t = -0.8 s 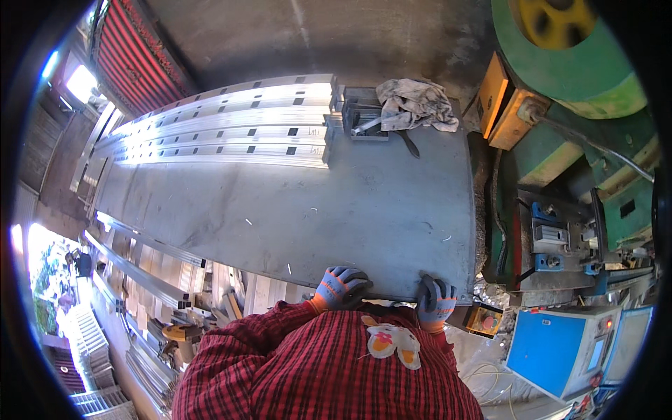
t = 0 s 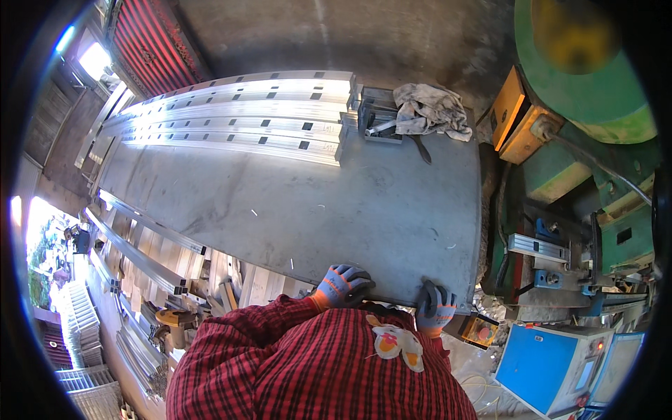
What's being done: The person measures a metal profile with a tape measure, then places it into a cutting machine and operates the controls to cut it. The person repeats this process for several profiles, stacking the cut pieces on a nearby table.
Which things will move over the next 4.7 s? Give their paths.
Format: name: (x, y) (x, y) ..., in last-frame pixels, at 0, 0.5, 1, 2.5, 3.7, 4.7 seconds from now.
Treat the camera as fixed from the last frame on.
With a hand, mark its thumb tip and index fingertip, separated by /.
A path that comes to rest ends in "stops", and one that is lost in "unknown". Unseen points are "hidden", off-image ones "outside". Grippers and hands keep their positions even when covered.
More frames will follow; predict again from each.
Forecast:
left hand: (364, 296)/(370, 284) (368, 292)/(372, 283) (367, 291)/(373, 283) (350, 288)/(359, 280) stops
right hand: (427, 293)/(427, 283) (428, 294)/(429, 282) (427, 294)/(428, 282) (414, 297)/(420, 279) stops

